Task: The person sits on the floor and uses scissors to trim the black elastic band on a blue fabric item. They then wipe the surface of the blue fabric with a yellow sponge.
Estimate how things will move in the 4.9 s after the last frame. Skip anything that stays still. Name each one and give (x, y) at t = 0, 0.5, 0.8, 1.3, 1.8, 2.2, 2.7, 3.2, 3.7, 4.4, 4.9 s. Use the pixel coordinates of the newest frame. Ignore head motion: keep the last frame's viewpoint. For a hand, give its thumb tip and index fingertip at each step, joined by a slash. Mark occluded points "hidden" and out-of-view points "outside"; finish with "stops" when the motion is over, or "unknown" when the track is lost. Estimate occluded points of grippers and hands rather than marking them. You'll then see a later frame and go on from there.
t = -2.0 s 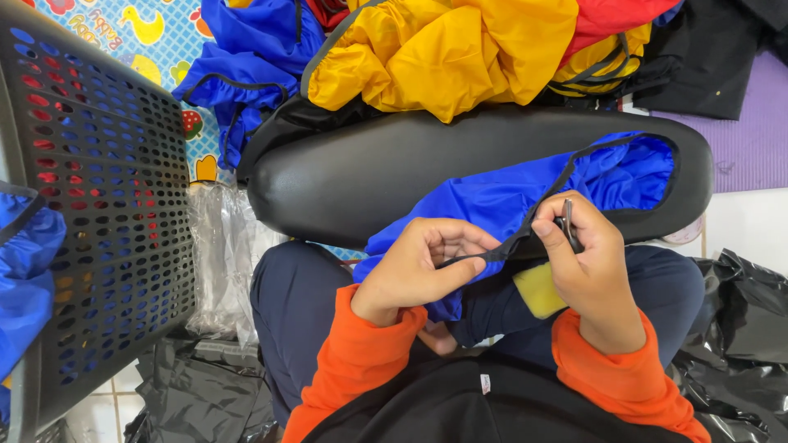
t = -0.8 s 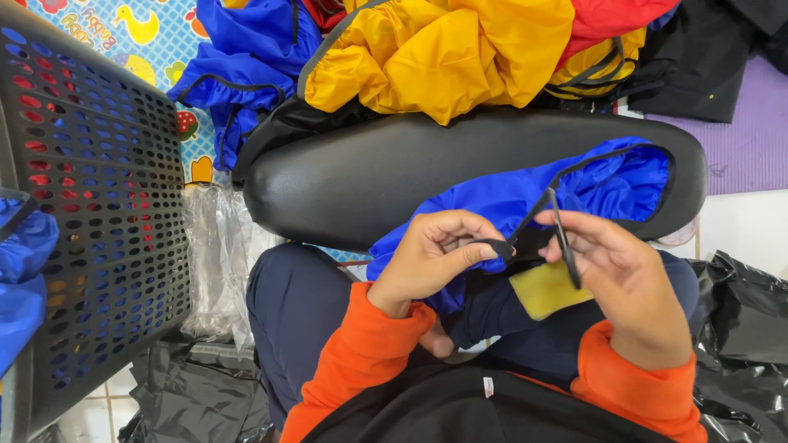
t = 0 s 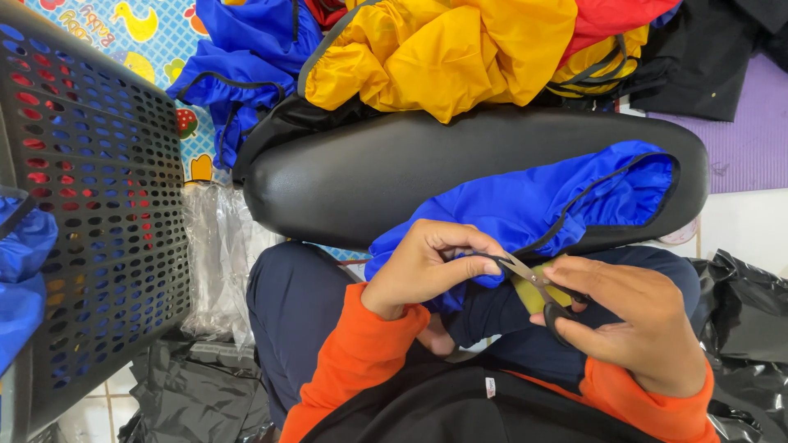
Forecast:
blue fabric seat cover with black elastic trim: (523, 212) (523, 212) (523, 212) (522, 208) (503, 199) (502, 207) (524, 230) (540, 238) (537, 232) (537, 219) (538, 219)
black-handled scissors: (542, 285) (543, 285) (545, 284) (543, 263) (539, 223) (590, 194) (656, 186) (642, 257) (564, 265) (561, 254) (558, 254)
left hand: (491, 271)/(499, 259) (488, 272)/(498, 261) (488, 271)/(497, 260) (483, 247)/(488, 235) (449, 196)/(436, 181) (517, 245)/(491, 197) (505, 254)/(518, 234) (498, 244)/(511, 232) (503, 251)/(510, 230) (503, 255)/(511, 229) (506, 259)/(514, 232)
right hand: (559, 322)/(558, 275) (565, 323)/(557, 278) (568, 318)/(558, 275) (504, 279)/(529, 254) (501, 246)/(523, 222) (568, 232)/(569, 197) (630, 201)/(637, 164) (606, 309)/(635, 238) (541, 288)/(589, 259) (547, 263)/(586, 245) (547, 265)/(583, 245)

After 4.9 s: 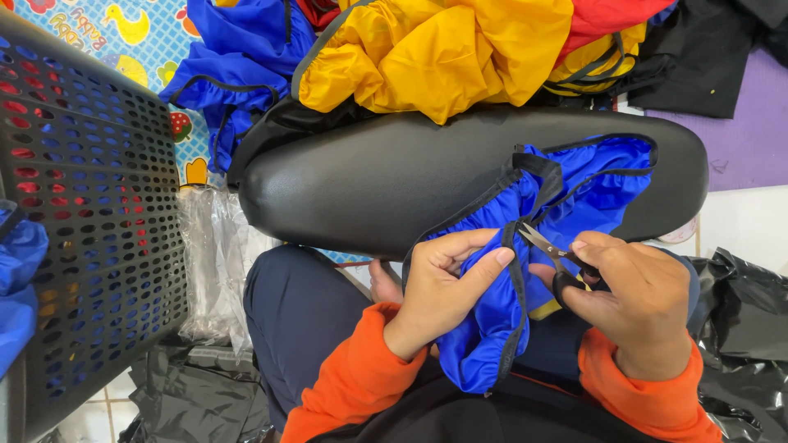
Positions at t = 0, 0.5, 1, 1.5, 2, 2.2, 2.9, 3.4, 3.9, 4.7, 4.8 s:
blue fabric seat cover with black elastic trim: (536, 221) (533, 220) (526, 244) (519, 228) (516, 221) (506, 215) (499, 216) (504, 219) (516, 221) (518, 233) (518, 234)
black-handled scissors: (557, 256) (555, 256) (593, 269) (562, 263) (600, 278) (587, 272) (596, 260) (620, 280) (678, 245) (608, 250) (582, 267)
left hand: (504, 262)/(512, 235) (502, 260)/(508, 237) (482, 245)/(496, 233) (486, 245)/(495, 238) (493, 256)/(502, 239) (507, 267)/(519, 264) (508, 291)/(512, 289) (497, 284)/(494, 294) (524, 323)/(521, 249) (469, 228)/(460, 259) (469, 226)/(470, 253)
right hand: (546, 267)/(581, 246) (543, 261)/(581, 251) (552, 284)/(599, 261) (513, 270)/(553, 255) (553, 277)/(600, 260) (553, 263)/(595, 248) (548, 278)/(584, 248) (569, 289)/(610, 265) (623, 249)/(655, 226) (561, 282)/(573, 250) (540, 302)/(549, 256)

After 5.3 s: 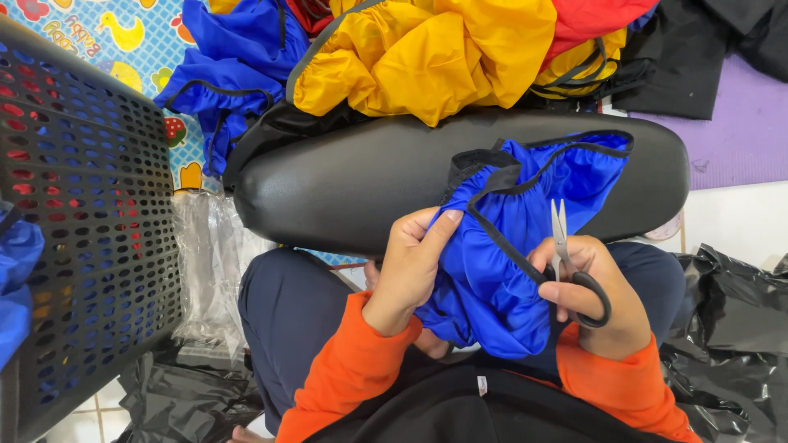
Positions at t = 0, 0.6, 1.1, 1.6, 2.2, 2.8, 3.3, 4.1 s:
blue fabric seat cover with black elastic trim: (507, 234) (492, 201) (496, 208) (508, 212) (510, 225) (521, 237) (506, 231) (512, 243)
black-handled scissors: (564, 261) (575, 225) (600, 260) (595, 260) (613, 233) (688, 215) (667, 268) (691, 245)
left hand: (460, 208)/(466, 230) (510, 286)/(497, 232) (483, 260)/(504, 251) (486, 306)/(501, 242) (468, 288)/(500, 283) (426, 276)/(439, 272) (449, 272)/(460, 267) (443, 317)/(449, 304)
right hand: (537, 285)/(537, 265) (548, 245)/(542, 198) (546, 253)/(583, 226) (552, 288)/(550, 255) (582, 259)/(578, 230) (667, 226)/(666, 201) (590, 272)/(627, 223) (649, 260)/(665, 223)

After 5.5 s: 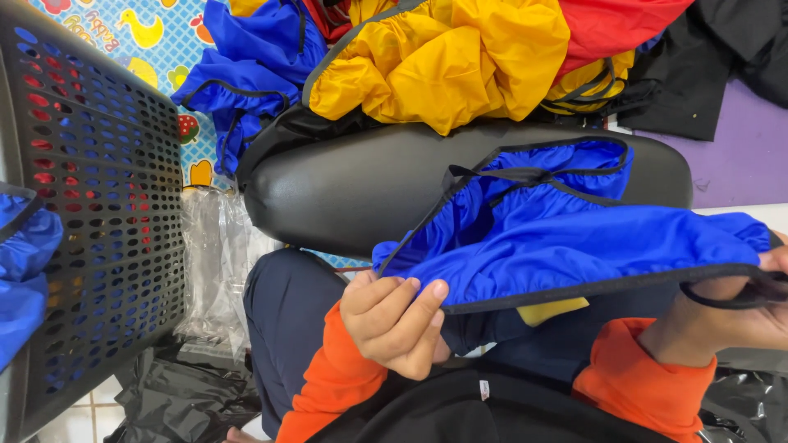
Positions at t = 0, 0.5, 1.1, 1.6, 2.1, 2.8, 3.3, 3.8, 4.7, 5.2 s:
blue fabric seat cover with black elastic trim: (548, 240) (533, 222) (509, 240) (537, 291) (529, 269) (441, 241) (488, 231) (457, 230) (427, 203) (429, 191)
black-handled scissors: (745, 289) (707, 287) (629, 314) (602, 331) (591, 339) (581, 347) stops
left hand: (440, 329)/(433, 323) (460, 246)/(468, 237) (475, 333)/(483, 314) (493, 370)/(515, 347) (511, 350)/(541, 314) (336, 286)/(339, 235) (294, 167)/(303, 154) (266, 178)/(281, 177) (237, 180)/(236, 181) (254, 196)/(253, 201)
right hand: (784, 247)/(742, 256) (662, 262)/(695, 248) (592, 337)/(660, 299) (585, 356)/(618, 349) (608, 372)/(614, 373) (634, 189)/(629, 167) unknown

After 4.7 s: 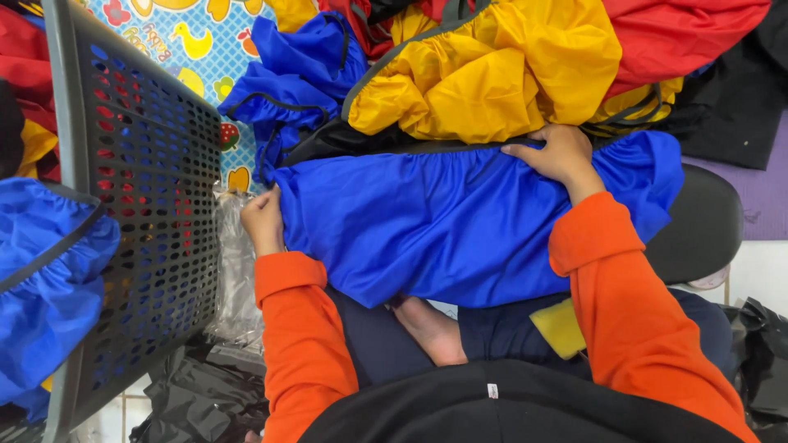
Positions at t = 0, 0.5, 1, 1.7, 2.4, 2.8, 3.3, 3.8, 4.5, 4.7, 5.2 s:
blue fabric seat cover with black elastic trim: (462, 221) (466, 209) (467, 216) (507, 225) (508, 218) (519, 210) (516, 215) (511, 217) (516, 207) (511, 211) (508, 209)
left hand: (277, 188)/(276, 189) (292, 205)/(291, 209) (368, 197)/(356, 179) (557, 163)/(561, 141) (562, 141)/(565, 124) (559, 122)/(541, 128) (558, 119)/(535, 134) (515, 169)/(524, 158) (513, 281)/(508, 284) (510, 305)/(505, 308) (484, 279)/(469, 218)
right hand: (511, 143)/(533, 156) (516, 132)/(535, 122) (600, 174)/(619, 151) (785, 249)/(772, 218) (734, 222)/(737, 202) (786, 220)/(783, 210) (745, 201)/(738, 203) (745, 261)/(755, 251) (604, 290)/(602, 288) (608, 312)/(606, 307) (553, 353)/(571, 325)

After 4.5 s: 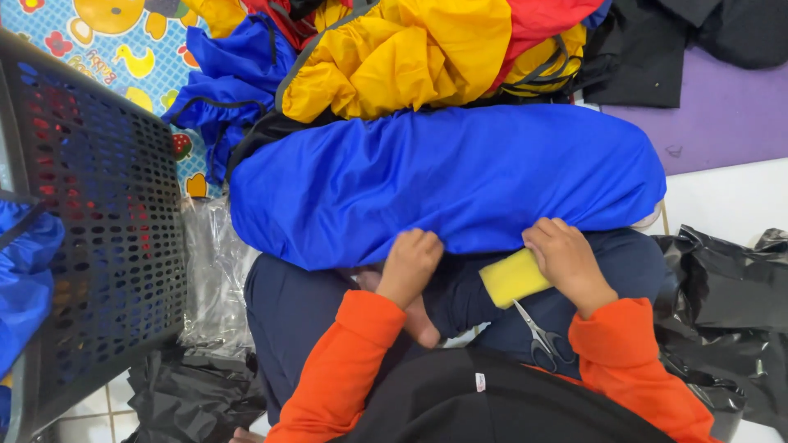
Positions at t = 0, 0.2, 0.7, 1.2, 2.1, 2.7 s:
yellow sponge: (513, 278) (513, 278) (496, 278) (486, 290) (452, 220) (618, 154)
left hand: (443, 247)/(439, 250) (451, 274)/(447, 277) (419, 251)/(391, 194) (442, 270)/(420, 202) (399, 234)/(366, 180) (403, 242)/(360, 178)
right hand: (528, 242)/(527, 241) (535, 262)/(535, 259) (492, 309)/(504, 281) (501, 308)/(494, 287) (457, 238)/(463, 225) (608, 172)/(632, 141)

